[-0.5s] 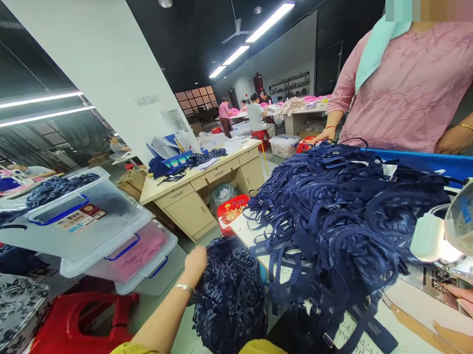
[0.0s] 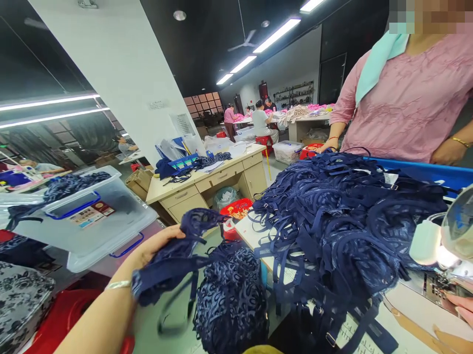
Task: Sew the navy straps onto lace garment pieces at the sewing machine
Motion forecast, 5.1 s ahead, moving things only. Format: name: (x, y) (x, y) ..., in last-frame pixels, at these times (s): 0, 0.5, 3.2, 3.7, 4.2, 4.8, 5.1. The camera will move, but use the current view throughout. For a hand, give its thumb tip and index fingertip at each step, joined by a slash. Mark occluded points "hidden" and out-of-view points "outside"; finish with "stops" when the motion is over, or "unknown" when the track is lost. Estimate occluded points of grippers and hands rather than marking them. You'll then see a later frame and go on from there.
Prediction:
navy lace bra with straps: (246, 265) (342, 280) (422, 321) (423, 317) (430, 318) (419, 316) (422, 313)

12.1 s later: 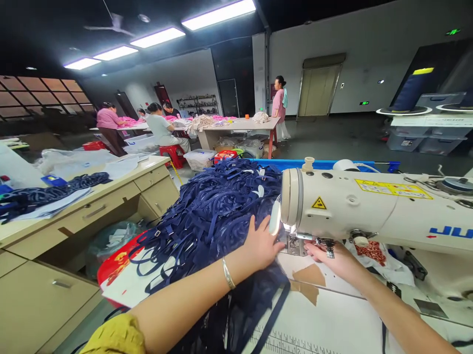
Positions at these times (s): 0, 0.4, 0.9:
left hand: (287, 245)/(284, 230) (293, 249)/(294, 249) (294, 253)/(292, 252)
right hand: (307, 243)/(305, 248) (299, 245)/(297, 252) (291, 248)/(294, 257)

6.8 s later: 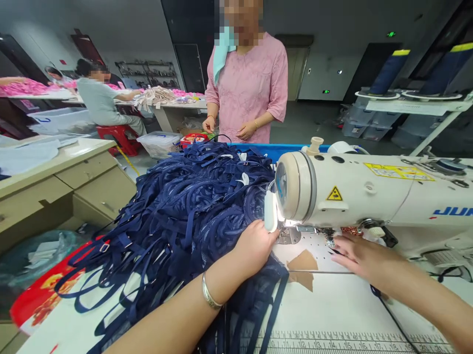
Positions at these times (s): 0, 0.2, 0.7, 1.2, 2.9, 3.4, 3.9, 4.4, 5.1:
orange-handled thread snips: (340, 255) (347, 256) (304, 267) (302, 263) hidden hidden hidden hidden hidden
left hand: (275, 239)/(280, 235) (275, 239)/(278, 238) (275, 241)/(275, 241) (274, 242)/(276, 240) (272, 239)/(277, 239) (272, 240)/(275, 241) (288, 249)/(287, 243) (286, 242)/(287, 243) (278, 239)/(279, 243)
right hand: (341, 260)/(340, 256) (367, 269)/(350, 267) (292, 245)/(294, 254) (292, 243)/(293, 254) (327, 242)/(320, 240) (298, 231)/(290, 230) (287, 238)/(292, 250) (283, 239)/(285, 248) (314, 245)/(307, 246)

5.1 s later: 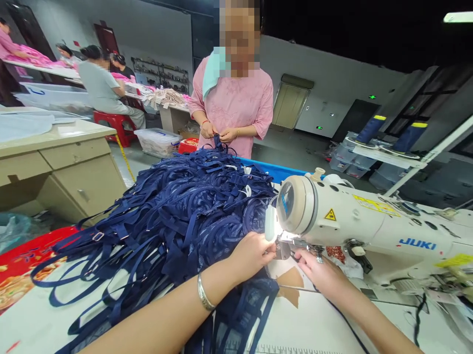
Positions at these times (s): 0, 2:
navy lace bra with straps: (248, 300) (257, 294)
right hand: (303, 264)/(297, 264) (271, 255)/(278, 264)

